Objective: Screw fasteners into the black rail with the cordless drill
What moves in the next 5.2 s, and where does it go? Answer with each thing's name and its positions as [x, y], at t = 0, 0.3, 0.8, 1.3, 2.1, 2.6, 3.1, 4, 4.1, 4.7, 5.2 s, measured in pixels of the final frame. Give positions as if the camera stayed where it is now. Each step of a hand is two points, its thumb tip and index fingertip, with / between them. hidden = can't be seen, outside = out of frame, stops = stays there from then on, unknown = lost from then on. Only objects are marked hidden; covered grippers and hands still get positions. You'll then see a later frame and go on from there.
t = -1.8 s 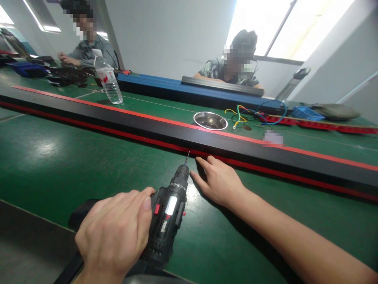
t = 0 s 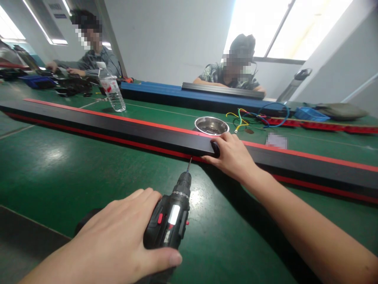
black cordless drill: [165, 225] [158, 223] [156, 246] [156, 246] [156, 246] [156, 246] [156, 246] [156, 246] [156, 246] [156, 246] [153, 226]
left hand: [173, 248]/[157, 218] [161, 232]/[149, 218] [207, 196]/[195, 186] [202, 186]/[196, 171] [200, 184]/[197, 169] [199, 184]/[195, 170] [200, 184]/[195, 170] [199, 184]/[194, 170] [199, 184]/[194, 170] [178, 187]/[176, 178] [129, 233]/[152, 201]
right hand: [204, 156]/[211, 144] [204, 155]/[213, 147] [202, 154]/[211, 145] [202, 155]/[211, 146] [206, 133]/[217, 118] [203, 155]/[213, 146] [203, 155]/[213, 146] [203, 156]/[213, 147] [203, 156]/[213, 146] [203, 154]/[212, 144] [193, 154]/[196, 154]

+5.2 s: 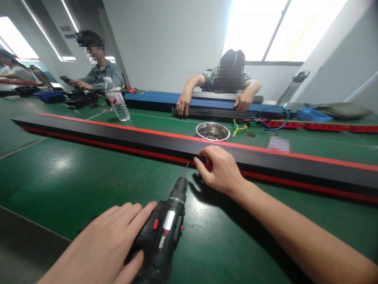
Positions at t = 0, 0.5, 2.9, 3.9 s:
black cordless drill: [159, 233] [168, 234] [168, 233] [171, 229]
left hand: [136, 241]/[157, 208] [141, 241]/[160, 211] [158, 229]/[161, 214] [163, 220]/[164, 209]
right hand: [196, 161]/[199, 160] [184, 186]/[183, 185] [187, 182]/[197, 193] [189, 180]/[197, 190]

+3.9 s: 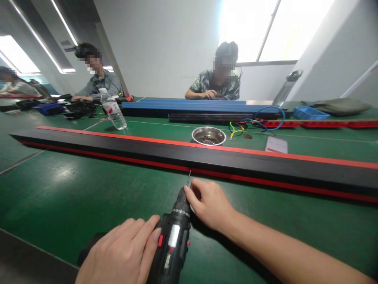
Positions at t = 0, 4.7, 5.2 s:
right hand: [186, 188]/[194, 199] [194, 180]/[188, 175] [198, 175]/[193, 172]

